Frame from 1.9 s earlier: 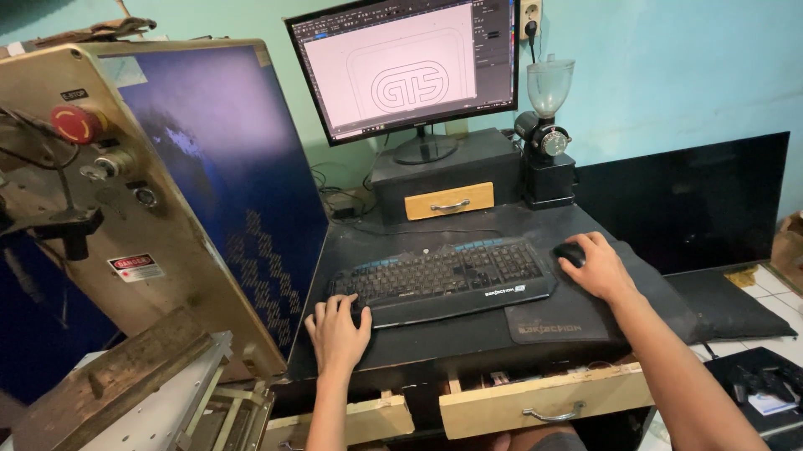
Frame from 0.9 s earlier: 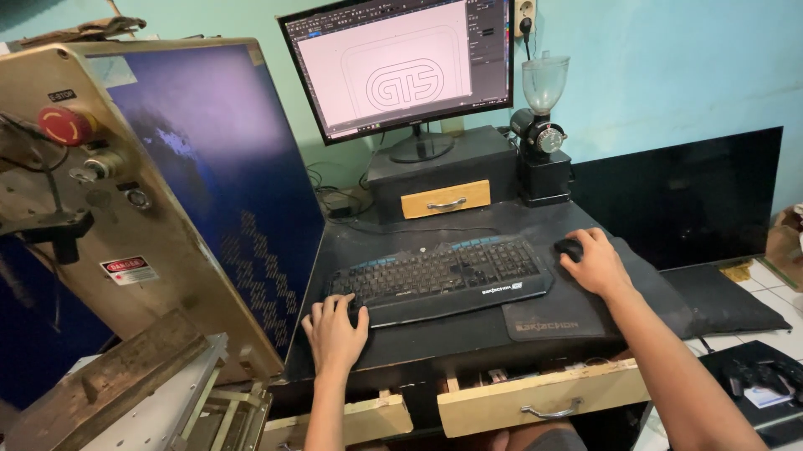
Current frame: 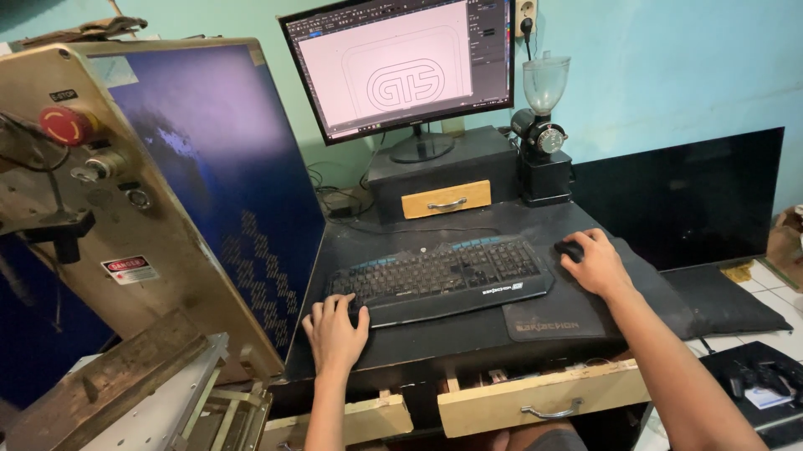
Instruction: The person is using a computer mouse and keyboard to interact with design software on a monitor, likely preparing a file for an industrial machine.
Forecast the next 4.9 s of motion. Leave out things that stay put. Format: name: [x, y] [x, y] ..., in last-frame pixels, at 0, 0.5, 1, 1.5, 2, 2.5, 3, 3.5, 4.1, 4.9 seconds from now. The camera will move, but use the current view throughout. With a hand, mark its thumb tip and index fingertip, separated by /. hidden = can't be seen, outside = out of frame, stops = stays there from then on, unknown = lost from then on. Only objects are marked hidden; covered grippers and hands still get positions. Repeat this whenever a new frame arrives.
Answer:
right hand: [563, 256]/[567, 240] [563, 256]/[567, 241] [547, 258]/[544, 244] [495, 273]/[506, 258] [561, 260]/[566, 236] [559, 260]/[563, 239] [559, 260]/[560, 241] [560, 262]/[568, 238] [560, 259]/[569, 239] [560, 261]/[561, 241]

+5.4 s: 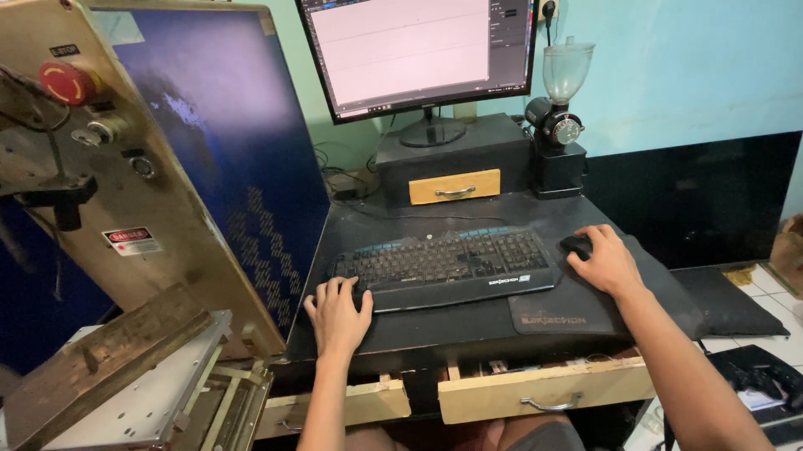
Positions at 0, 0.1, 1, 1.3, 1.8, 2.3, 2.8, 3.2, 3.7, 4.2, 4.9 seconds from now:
left hand: [366, 293]/[356, 282] [366, 293]/[356, 282] [410, 290]/[410, 272] [476, 278]/[480, 261] [473, 280]/[467, 254] [383, 292]/[360, 275] stops
right hand: [570, 255]/[576, 235] [570, 255]/[575, 236] [572, 255]/[571, 239] [571, 255]/[570, 238] [572, 256]/[571, 239] [575, 252]/[577, 236] [575, 251]/[577, 236] [573, 251]/[577, 236] [573, 250]/[577, 236] [573, 251]/[577, 235] [504, 271]/[515, 256]

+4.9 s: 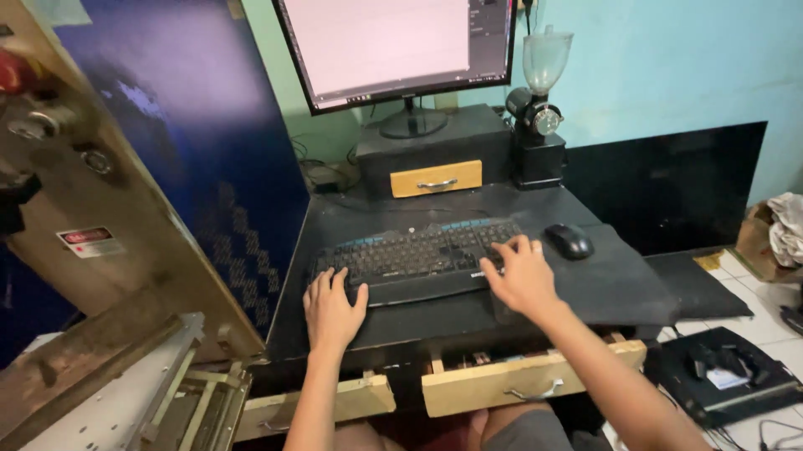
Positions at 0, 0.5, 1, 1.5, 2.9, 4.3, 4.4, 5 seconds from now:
right hand: [485, 263]/[496, 248] [483, 253]/[505, 231] [549, 246]/[551, 227] [550, 245]/[553, 226] [550, 245]/[552, 227] [550, 246]/[557, 220] stops

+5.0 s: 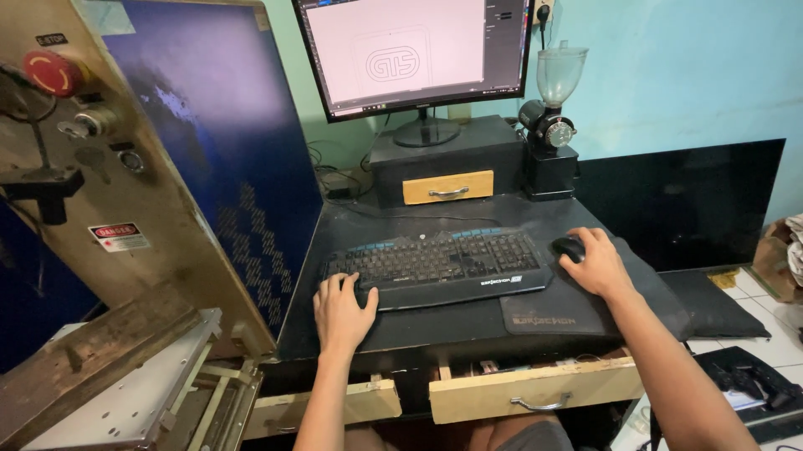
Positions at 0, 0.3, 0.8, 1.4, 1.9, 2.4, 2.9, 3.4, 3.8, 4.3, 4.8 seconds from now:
left hand: [373, 291]/[356, 277] [373, 290]/[357, 277] [373, 290]/[357, 277] [373, 290]/[357, 277] [373, 290]/[357, 277] [373, 290]/[357, 277] [373, 290]/[356, 276] [374, 290]/[356, 275] [374, 290]/[355, 275] [374, 290]/[355, 275] [380, 292]/[377, 274]

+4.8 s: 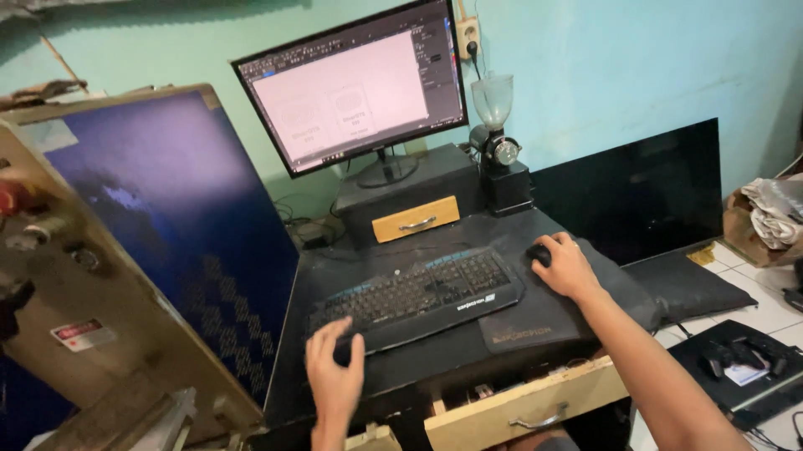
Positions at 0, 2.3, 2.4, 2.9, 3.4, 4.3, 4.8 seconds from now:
black computer mouse: [543, 256] [561, 257] [632, 276] [627, 283] [544, 264] stops
right hand: [534, 261]/[535, 244] [558, 270]/[567, 250] [615, 285]/[631, 263] [615, 293]/[628, 271] [534, 272]/[542, 254] [536, 266]/[540, 248] [536, 265]/[539, 251]

